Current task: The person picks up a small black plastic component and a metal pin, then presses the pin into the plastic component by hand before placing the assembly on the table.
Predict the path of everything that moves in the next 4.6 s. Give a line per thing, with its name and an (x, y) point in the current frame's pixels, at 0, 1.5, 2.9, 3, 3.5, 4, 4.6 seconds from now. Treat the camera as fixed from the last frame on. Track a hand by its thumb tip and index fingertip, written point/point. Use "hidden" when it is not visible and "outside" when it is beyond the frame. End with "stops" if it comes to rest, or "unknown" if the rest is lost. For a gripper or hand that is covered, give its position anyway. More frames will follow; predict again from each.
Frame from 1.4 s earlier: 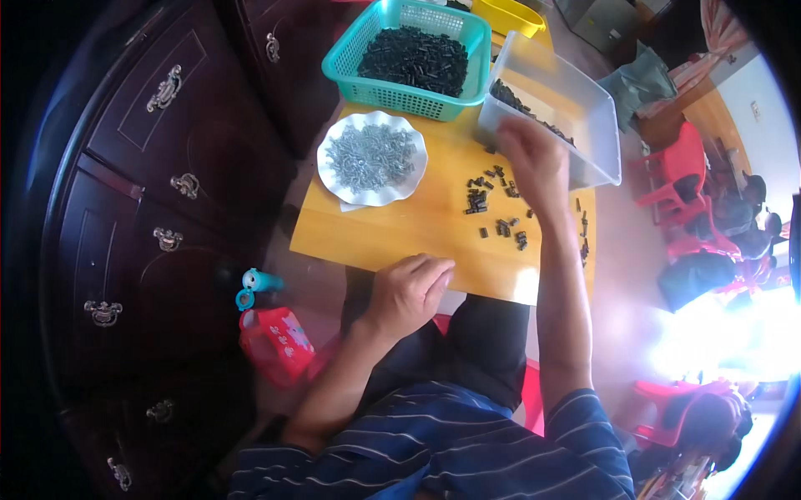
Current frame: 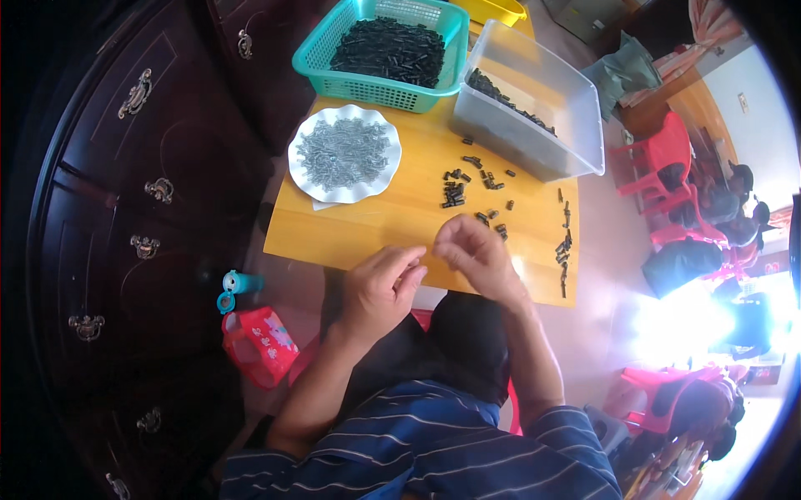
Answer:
small black plastic component: (464, 226) (464, 226) (460, 224) (458, 224) (430, 261) stops
left hand: (418, 266)/(421, 248) (423, 273)/(420, 268) (425, 274)/(422, 271) (425, 273)/(422, 270) (414, 257)/(416, 251) (419, 262)/(427, 248) (425, 267)/(427, 256)
right hand: (440, 245)/(443, 240) (496, 167)/(499, 167) (463, 223)/(467, 222) (462, 225)/(466, 223) (435, 262)/(439, 257) (430, 264)/(429, 258) (437, 263)/(434, 254)

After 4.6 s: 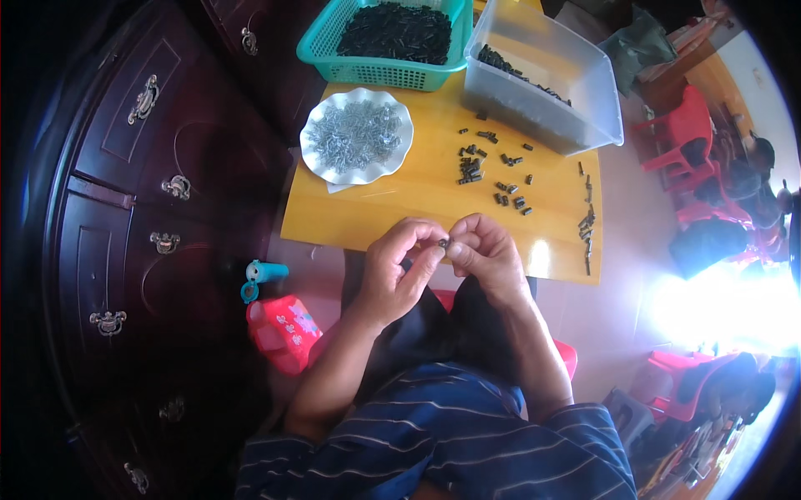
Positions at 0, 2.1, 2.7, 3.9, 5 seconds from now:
small black plastic component: (443, 242) (453, 258) (460, 260) hidden (444, 255)
left hand: (441, 246)/(443, 235) (450, 258)/(453, 244) (450, 261)/(459, 236) (450, 267)/(459, 253) (449, 260)/(451, 239)
right hand: (454, 242)/(451, 234) (472, 248)/(463, 247) (483, 246)/(439, 249) (475, 259)/(444, 261) (469, 245)/(441, 237)

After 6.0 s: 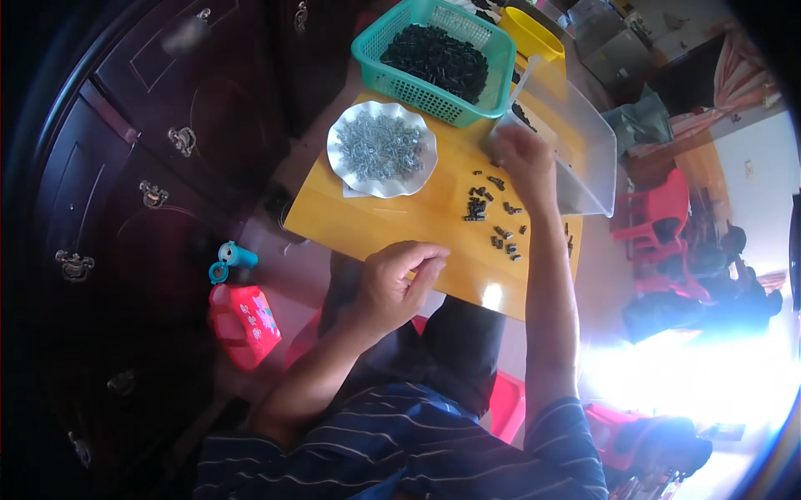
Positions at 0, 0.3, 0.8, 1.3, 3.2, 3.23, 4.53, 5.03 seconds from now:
small black plastic component: hidden hidden hidden hidden (484, 234) (482, 236) (453, 277) (440, 267)
left hand: (439, 256)/(443, 248) (440, 259)/(445, 253) (440, 262)/(444, 255) (441, 263)/(445, 255) (440, 268)/(440, 266) (440, 267)/(440, 264) (443, 276)/(453, 265) (437, 268)/(442, 259)
right hand: (505, 136)/(507, 123) (495, 184)/(493, 179) (497, 193)/(494, 189) (490, 205)/(491, 201) (483, 234)/(485, 230) (482, 236)/(485, 231) (457, 279)/(460, 267) (492, 198)/(493, 198)

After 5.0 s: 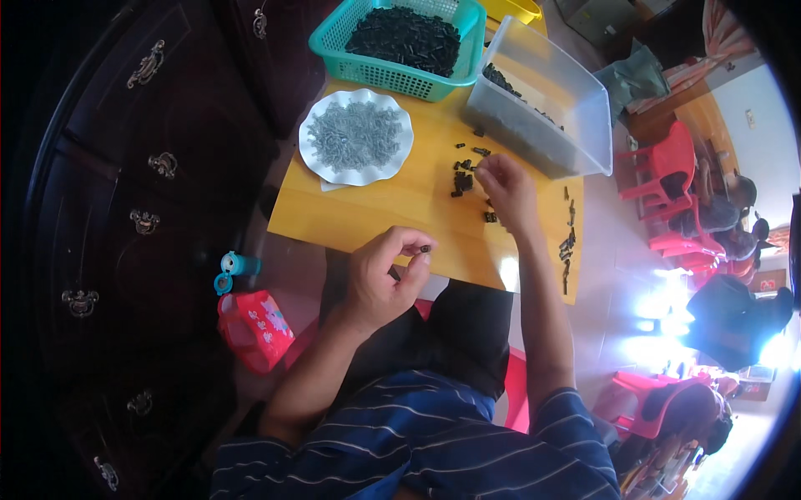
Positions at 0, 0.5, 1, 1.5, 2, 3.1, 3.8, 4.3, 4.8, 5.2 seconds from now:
small black plastic component: (424, 249) (423, 247) (423, 242) (433, 242) (437, 245) (444, 257) (443, 264) (443, 264) (437, 267) (436, 266)
small black plastic component: (459, 145) (456, 170) (452, 201) (446, 238) (445, 244) hidden hidden hidden hidden hidden
left hand: (421, 250)/(426, 240) (419, 250)/(425, 237) (423, 247)/(421, 234) (428, 248)/(430, 232) (428, 248)/(434, 233) (435, 258)/(445, 245) (436, 270)/(452, 246) (440, 275)/(447, 245) (433, 272)/(441, 253) (433, 270)/(438, 251)
right hand: (479, 169)/(480, 169) (462, 138)/(461, 135) (465, 176)/(464, 164) (455, 237)/(450, 227) (451, 243)/(449, 236) (470, 253)/(424, 250) (455, 254)/(431, 249) (456, 252)/(434, 252) (447, 256)/(426, 251) (448, 255)/(430, 251)

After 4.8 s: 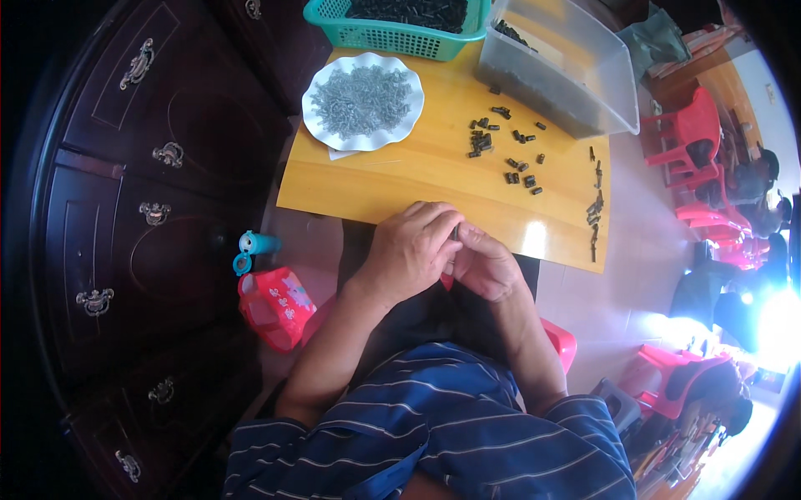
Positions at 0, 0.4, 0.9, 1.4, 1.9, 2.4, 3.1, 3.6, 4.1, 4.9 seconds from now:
left hand: (452, 238)/(458, 218) (451, 237)/(455, 216) (452, 241)/(452, 224) (448, 237)/(448, 226) (444, 236)/(442, 216) stops
right hand: (466, 221)/(443, 216) (467, 220)/(447, 216) (466, 225)/(443, 220) (465, 223)/(440, 218) (462, 165)/(463, 163) (505, 123)/(506, 118) (496, 144)/(501, 145) (505, 142)/(510, 144) (541, 143)/(540, 141) (515, 130)/(523, 129)

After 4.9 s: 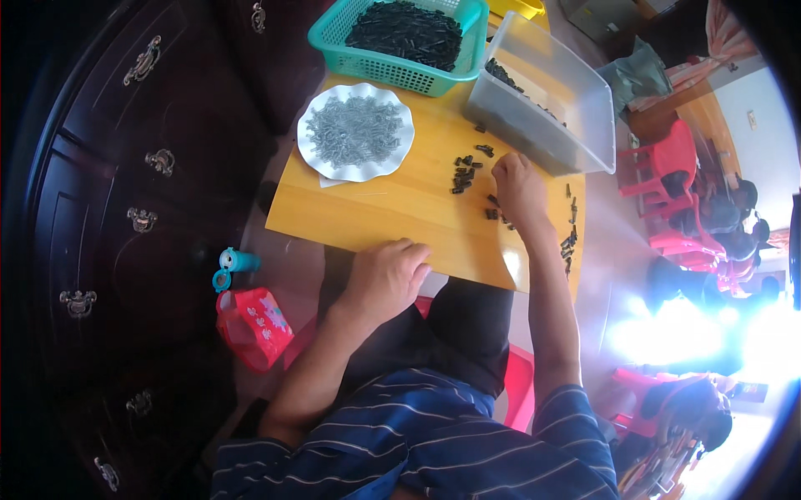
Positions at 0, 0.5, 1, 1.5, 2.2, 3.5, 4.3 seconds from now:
left hand: (423, 266)/(424, 252) (434, 257)/(436, 243) (428, 250)/(427, 244) (427, 253)/(425, 246) (428, 250)/(426, 245) (423, 242)/(423, 234) (418, 245)/(420, 234)
right hand: (495, 166)/(502, 165) (444, 243)/(447, 235) (466, 173)/(468, 167) (475, 154)/(475, 148) (483, 163)/(487, 161) (445, 235)/(434, 234) (447, 202)/(440, 206)

